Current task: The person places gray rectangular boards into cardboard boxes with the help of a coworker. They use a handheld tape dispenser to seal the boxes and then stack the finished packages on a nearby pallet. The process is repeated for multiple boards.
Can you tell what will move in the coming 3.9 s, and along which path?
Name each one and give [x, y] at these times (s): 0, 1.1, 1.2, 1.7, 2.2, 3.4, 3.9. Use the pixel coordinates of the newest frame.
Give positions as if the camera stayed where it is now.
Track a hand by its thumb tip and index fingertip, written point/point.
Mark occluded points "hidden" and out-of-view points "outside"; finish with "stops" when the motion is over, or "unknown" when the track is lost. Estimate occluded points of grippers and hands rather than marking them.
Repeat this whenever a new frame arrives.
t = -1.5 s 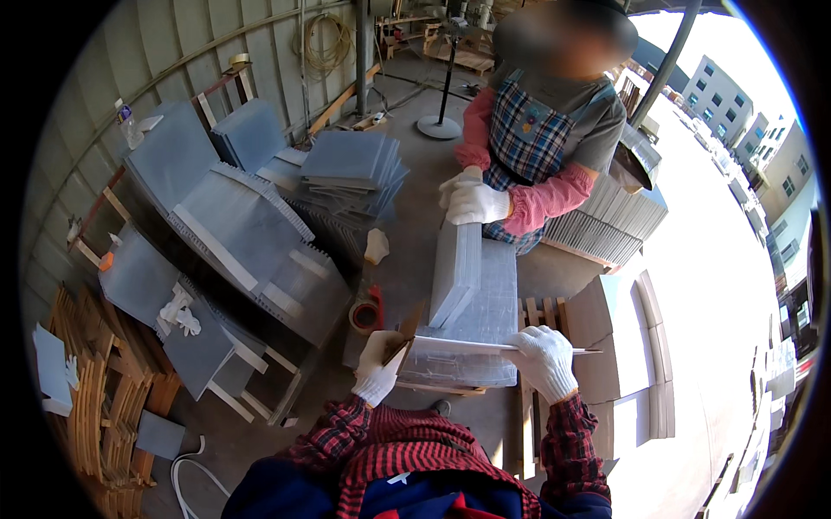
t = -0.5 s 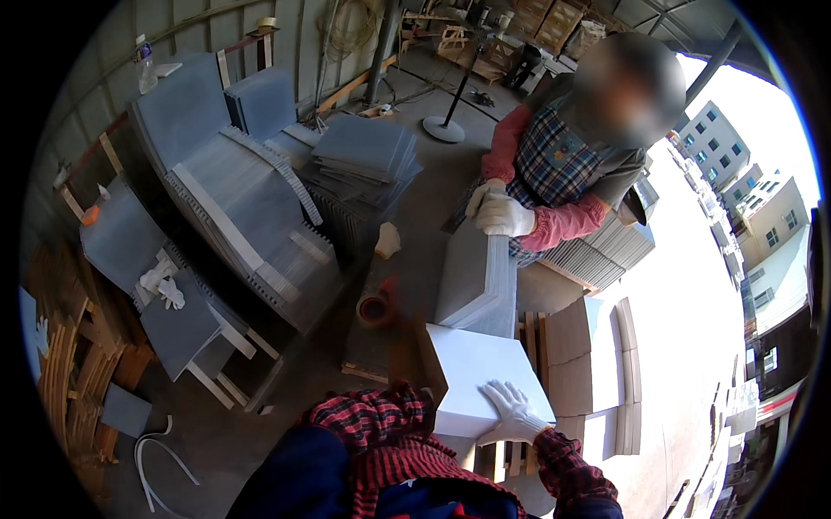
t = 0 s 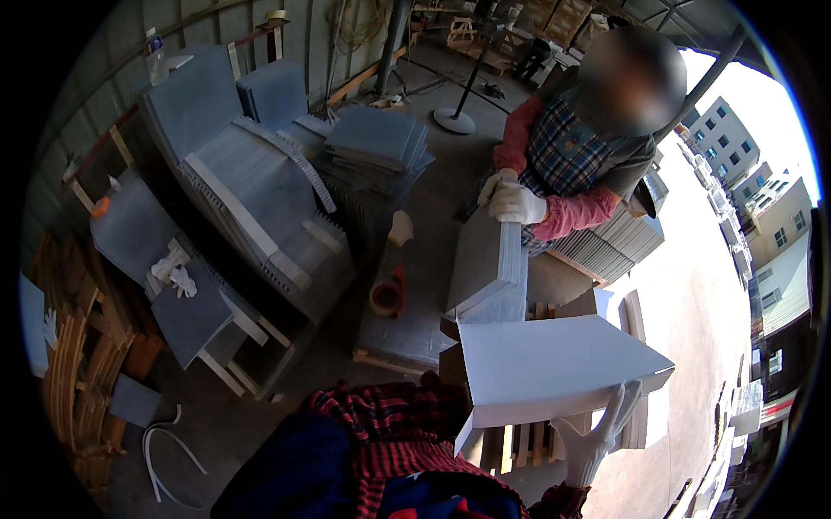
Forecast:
white cardboard box: [552, 370] [635, 303] [620, 296] [586, 310] [579, 272] [542, 213] [522, 234]
left hand: [517, 378]/[517, 382] [523, 247]/[536, 246] [501, 205]/[525, 211] [500, 192]/[508, 205] [502, 174]/[512, 181] [575, 142]/[583, 134] [547, 173]/[549, 171]
right hand: [553, 416]/[620, 386] [600, 388]/[604, 384] [569, 373]/[587, 370] [505, 381]/[514, 377] [504, 345]/[515, 350] [480, 276]/[497, 282] [465, 299]/[483, 296]

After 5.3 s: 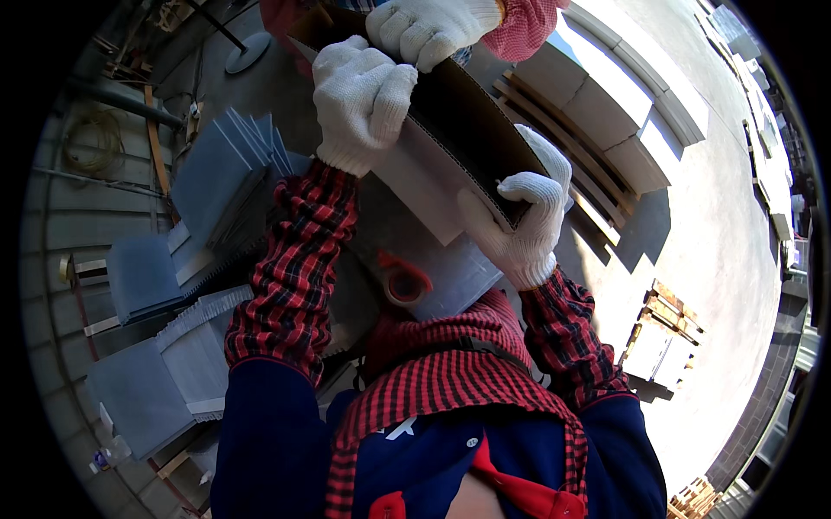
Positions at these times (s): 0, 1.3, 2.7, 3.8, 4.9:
white cardboard box: [431, 145] [433, 149] [428, 165] [423, 150] [423, 150]
red handheld tape dispenser: [405, 283] [405, 283] [405, 283] [411, 277] [501, 334]
left hand: [405, 81]/[401, 82] [407, 119]/[405, 126] [406, 147]/[401, 137] [349, 299]/[344, 293] [444, 302]/[472, 286]
right hand: [454, 196]/[508, 177] [496, 232]/[508, 177] [477, 222]/[483, 178] [421, 279]/[428, 249] [530, 322]/[524, 299]

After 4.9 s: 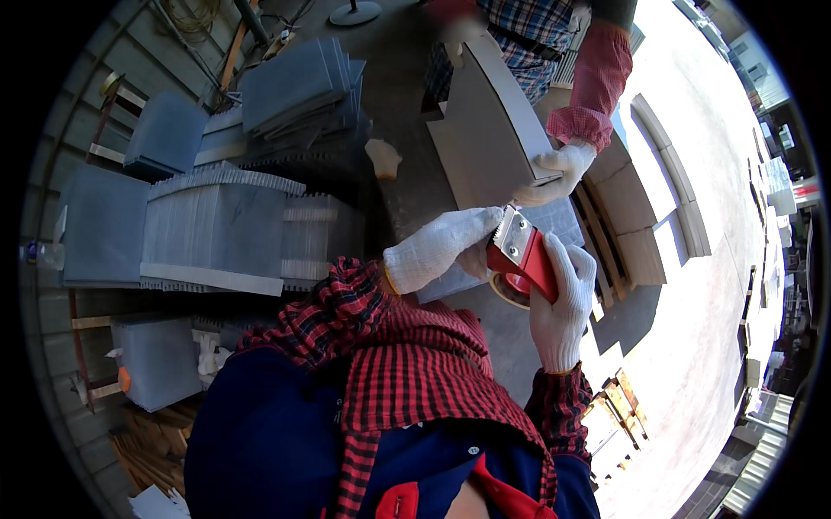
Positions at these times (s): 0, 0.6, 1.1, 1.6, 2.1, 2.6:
white cardboard box: [491, 132] [491, 132] [491, 132] [491, 132] [499, 157] [485, 121]
red handheld tape dispenser: [522, 261] [552, 158] [514, 93] [515, 94] [578, 237] [551, 237]
left hand: [485, 212]/[505, 221] [463, 34]/[459, 46] [474, 60]/[472, 69] [439, 70]/[446, 47] [489, 143]/[538, 117] [538, 185]/[554, 147]
right hand: [541, 277]/[549, 240] [575, 216]/[585, 164] [530, 140]/[543, 103] [536, 146]/[542, 104] [576, 289]/[589, 242] [550, 278]/[560, 240]

